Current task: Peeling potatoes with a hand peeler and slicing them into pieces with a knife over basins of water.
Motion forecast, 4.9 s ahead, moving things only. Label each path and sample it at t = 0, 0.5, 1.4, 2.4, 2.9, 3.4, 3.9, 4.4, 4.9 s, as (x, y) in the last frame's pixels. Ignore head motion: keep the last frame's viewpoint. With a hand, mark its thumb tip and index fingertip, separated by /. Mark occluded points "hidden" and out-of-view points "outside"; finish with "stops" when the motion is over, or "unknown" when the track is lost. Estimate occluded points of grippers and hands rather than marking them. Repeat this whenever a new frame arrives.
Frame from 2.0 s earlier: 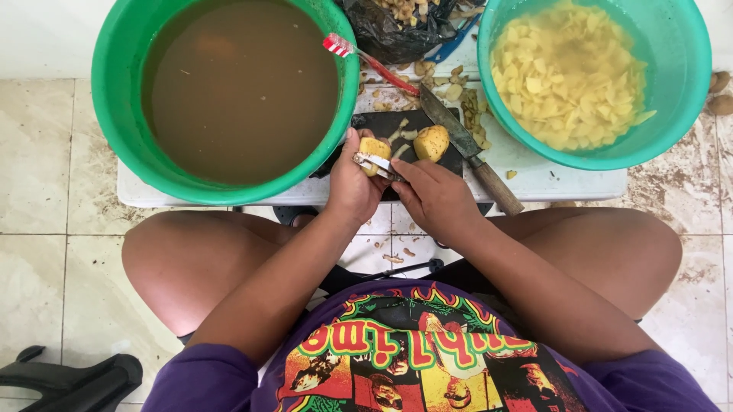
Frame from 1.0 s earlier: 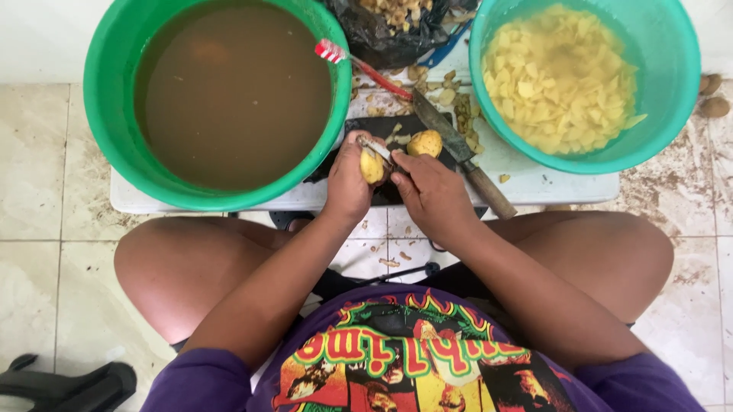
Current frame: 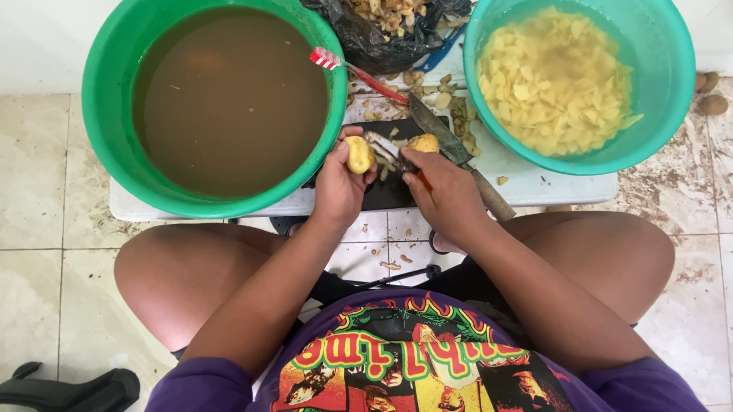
partly peeled potato half: (357, 154) (362, 154) (383, 175) (363, 164) (364, 159) (373, 172) (380, 174) (368, 163) (364, 159)
metal peeler with orange handle: (397, 157) (385, 179) (396, 148) (385, 176) (383, 180) (383, 165) (389, 149) (396, 143) (407, 137)
left hand: (347, 142)/(358, 131) (336, 138)/(362, 142) (354, 155)/(377, 159) (341, 141)/(357, 149) (342, 142)/(355, 147) (360, 151)/(363, 151) (369, 152)/(378, 148) (359, 149)/(362, 145) (352, 148)/(359, 139)
right hand: (407, 173)/(403, 152) (394, 189)/(393, 170) (405, 164)/(405, 146) (392, 190)/(392, 170) (393, 193)/(394, 176) (392, 181)/(394, 162) (399, 160)/(397, 144) (404, 166)/(382, 148) (423, 161)/(420, 123)

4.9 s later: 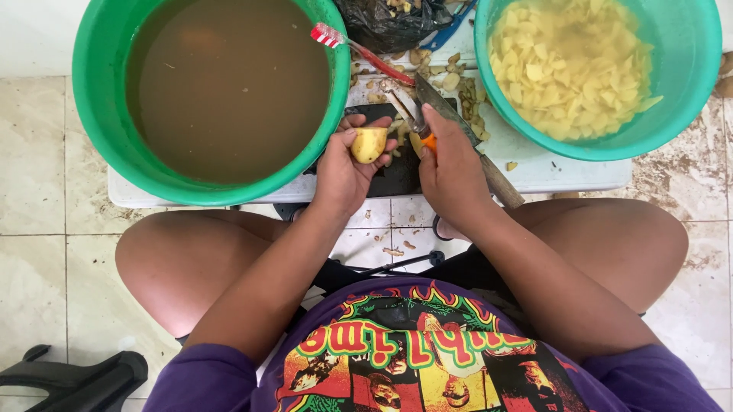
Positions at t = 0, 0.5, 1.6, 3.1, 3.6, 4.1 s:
partly peeled potato half: (368, 144) (362, 144) (376, 152) (365, 152) (381, 157) (369, 147)
metal peeler with orange handle: (413, 120) (396, 149) (392, 143) (397, 153) (397, 145) (387, 163)
left hand: (355, 133)/(363, 122) (344, 123)/(364, 124) (364, 134)/(375, 134) (355, 126)/(379, 142) (360, 129)/(392, 154) (354, 129)/(387, 136)
right hand: (429, 146)/(427, 106) (411, 171)/(406, 143) (406, 167)/(403, 151) (408, 174)/(410, 150) (408, 165)/(408, 144) (397, 180)/(398, 160)

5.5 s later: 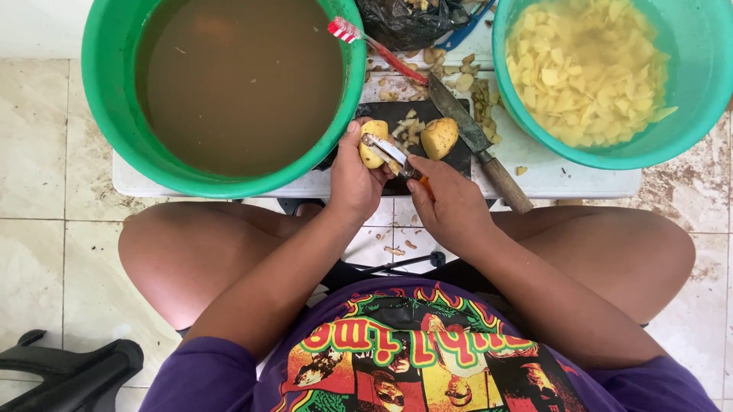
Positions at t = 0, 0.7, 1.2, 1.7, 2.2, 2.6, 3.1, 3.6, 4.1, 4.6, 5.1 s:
partly peeled potato half: (373, 143) (383, 150) (381, 148) (378, 150) (391, 158) (382, 154) (375, 142) (381, 146) (383, 152) (386, 157) (389, 159)
metal peeler with orange handle: (400, 161) (415, 124) (414, 128) (403, 158) (427, 118) (429, 120) (395, 163) (398, 155) (402, 156) (405, 144) (404, 142)
left hand: (352, 124)/(373, 124) (366, 128)/(386, 130) (368, 123)/(387, 130) (351, 118)/(383, 126) (368, 126)/(397, 138) (375, 130)/(387, 135) (355, 121)/(379, 122) (360, 126)/(387, 124) (360, 129)/(382, 130) (368, 133)/(387, 135) (373, 136)/(389, 141)
right hand: (411, 180)/(413, 160) (427, 156)/(405, 135) (430, 154)/(430, 117) (414, 177)/(411, 155) (438, 147)/(415, 128) (443, 145)/(445, 107) (411, 182)/(400, 162) (412, 180)/(402, 159) (417, 181)/(406, 160) (420, 174)/(410, 150) (417, 165)/(408, 143)

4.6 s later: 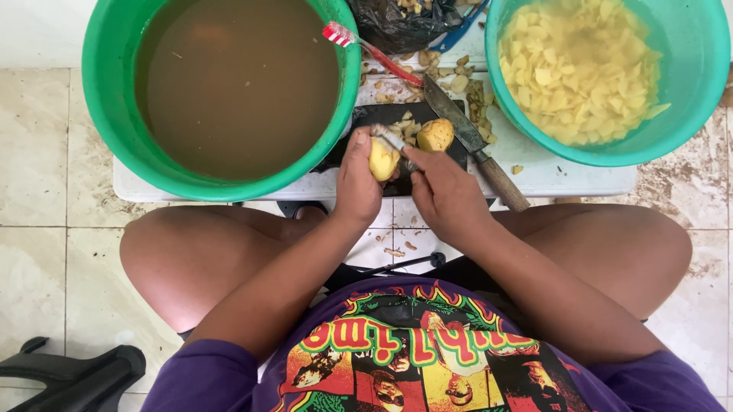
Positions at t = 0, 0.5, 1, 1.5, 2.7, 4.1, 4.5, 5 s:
partly peeled potato half: (383, 158) (386, 160) (375, 152) (373, 150) (380, 137) (381, 129) (383, 130) (392, 140)
metal peeler with orange handle: (401, 145) (399, 143) (421, 117) (422, 120) (413, 146) (414, 160) (411, 157) (419, 146)
left hand: (364, 135)/(384, 136) (369, 138)/(386, 143) (354, 128)/(375, 132) (348, 126)/(374, 132) (370, 126)/(374, 122) (359, 124)/(377, 113) (362, 124)/(379, 113) (370, 130)/(388, 119)
right hand: (416, 174)/(406, 151) (413, 166)/(404, 144) (431, 150)/(408, 126) (430, 154)/(406, 131) (419, 167)/(425, 141) (420, 175)/(421, 154) (421, 172)/(421, 151) (428, 163)/(430, 143)

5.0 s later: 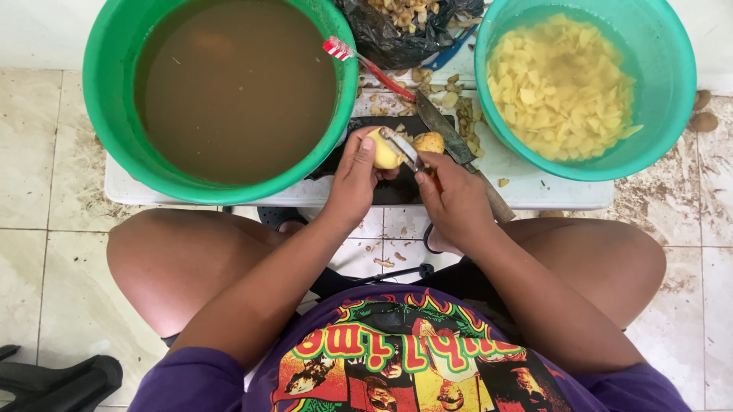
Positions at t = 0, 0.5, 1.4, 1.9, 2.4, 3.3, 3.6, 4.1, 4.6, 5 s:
partly peeled potato half: (386, 150) (380, 145) (381, 161) (373, 155) (396, 175) (384, 158) (390, 163) (381, 152) (389, 162) (393, 163)
metal peeler with orange handle: (411, 157) (405, 165) (424, 134) (401, 164) (411, 144) (409, 149) (411, 148) (401, 169) (405, 152) (422, 131)
left hand: (365, 140)/(382, 131) (360, 138)/(378, 130) (364, 143)/(372, 140) (359, 138)/(369, 138) (384, 161)/(392, 158) (405, 168)/(386, 152) (404, 186)/(391, 151) (396, 178)/(387, 142) (400, 183)/(391, 150) (398, 189)/(391, 155)
right hand: (420, 173)/(422, 154) (415, 182)/(416, 163) (436, 164)/(416, 147) (412, 181)/(409, 158) (424, 164)/(426, 138) (421, 168)/(422, 138) (422, 166)/(420, 139) (415, 184)/(409, 163) (417, 168)/(414, 147) (429, 155)/(415, 139)

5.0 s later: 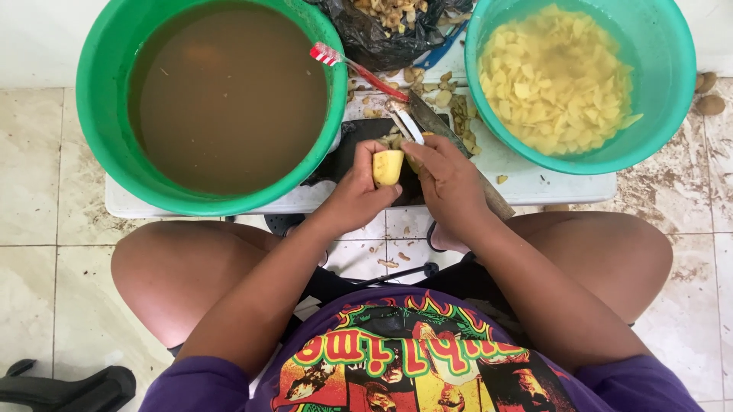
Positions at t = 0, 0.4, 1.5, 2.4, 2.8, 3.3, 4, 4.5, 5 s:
partly peeled potato half: (387, 166) (379, 158) (392, 169) (382, 156) (380, 153) (386, 160) (380, 155) (377, 158) (376, 149)
metal peeler with orange handle: (413, 133) (404, 149) (405, 136) (418, 143) (411, 146) (406, 147) (408, 149) (397, 159) (416, 121)
left hand: (393, 192)/(384, 158) (394, 176)/(375, 147) (404, 189)/(387, 156) (396, 175)/(377, 149) (391, 169)/(374, 144) (397, 181)/(383, 147) (395, 172)/(377, 143) (396, 171)/(374, 139) (390, 165)/(372, 133)
right hand: (422, 157)/(407, 141) (415, 167)/(413, 143) (416, 150)/(412, 130) (418, 157)/(425, 132) (418, 160)/(418, 137) (416, 165)/(416, 146) (417, 167)/(414, 140) (404, 177)/(404, 157) (425, 144)/(422, 111)

